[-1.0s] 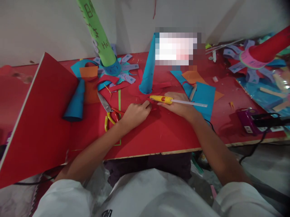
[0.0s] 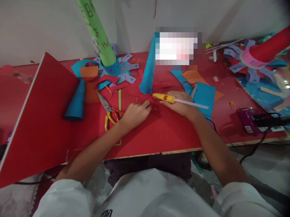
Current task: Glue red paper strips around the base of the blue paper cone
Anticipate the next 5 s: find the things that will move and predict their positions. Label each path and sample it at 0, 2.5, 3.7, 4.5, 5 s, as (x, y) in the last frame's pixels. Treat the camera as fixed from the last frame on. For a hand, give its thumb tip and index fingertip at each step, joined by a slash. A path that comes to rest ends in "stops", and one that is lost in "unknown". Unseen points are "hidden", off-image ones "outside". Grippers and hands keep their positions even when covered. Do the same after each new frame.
yellow hot glue gun: (165, 98) (187, 82) (161, 101) stops
left hand: (148, 109)/(148, 107) (165, 50)/(149, 53) (116, 86)/(116, 83) (122, 86)/(124, 89) (121, 86)/(123, 88)
right hand: (160, 102)/(166, 101) (178, 84)/(178, 82) (156, 104)/(164, 104) (156, 105)/(165, 105) (158, 105)/(167, 104)

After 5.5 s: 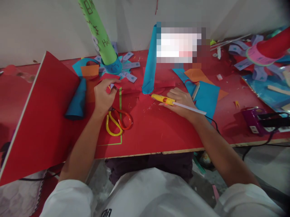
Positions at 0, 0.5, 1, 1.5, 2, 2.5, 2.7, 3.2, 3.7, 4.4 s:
yellow hot glue gun: (164, 99) (164, 100) (170, 94) (177, 87) (175, 89) (163, 98) (162, 100) (162, 100) (159, 101) (160, 101)
short red paper strip: hidden (109, 86) (111, 88) (150, 102) (151, 102) (150, 102) (150, 102) stops
left hand: (114, 89)/(121, 84) (117, 81)/(117, 81) (119, 83)/(118, 84) (143, 106)/(146, 110) (146, 105)/(145, 110) (146, 106)/(145, 110) (147, 107)/(147, 109) (150, 112)/(146, 106) stops
right hand: (160, 104)/(169, 104) (159, 104)/(167, 103) (162, 97)/(167, 98) (169, 91)/(170, 90) (167, 92)/(170, 93) (159, 103)/(167, 103) (158, 103)/(167, 103) (158, 103)/(166, 103) (156, 103)/(163, 102) (155, 104)/(163, 103)

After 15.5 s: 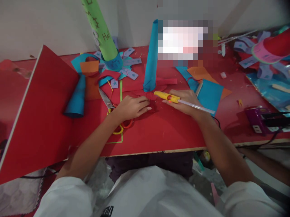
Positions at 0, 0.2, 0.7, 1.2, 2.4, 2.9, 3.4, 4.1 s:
yellow hot glue gun: (169, 97) (167, 98) (185, 81) (182, 80) (176, 85) stops
tall blue paper cone with red base: (152, 60) (152, 60) (153, 56) (154, 51) (150, 55) (145, 43) (138, 36) (145, 62)
short red paper strip: (153, 103) (153, 103) (152, 106) (154, 103) (150, 100) (147, 97) (148, 96) (149, 104)
right hand: (163, 101)/(171, 101) (163, 101)/(170, 101) (177, 87)/(180, 84) (181, 89)/(182, 79) (178, 91)/(179, 85) (232, 69)/(219, 66) (206, 79)/(209, 67) (191, 83)/(193, 77)

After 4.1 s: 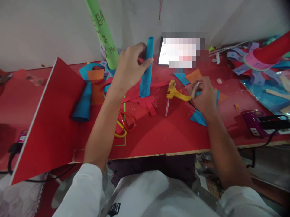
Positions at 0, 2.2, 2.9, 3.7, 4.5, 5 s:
short red paper strip: (151, 108) (153, 101) stops
curved red paper strip: (115, 81) (115, 81) (112, 81) (132, 93) (134, 97) (134, 97)
small pale candle-like stick: (195, 90) (165, 90) stops
right hand: (190, 89)/(191, 83) (166, 104)/(162, 109) (165, 99)/(159, 103) (157, 99)/(152, 97) (156, 102)/(151, 103) (132, 119)/(130, 118)

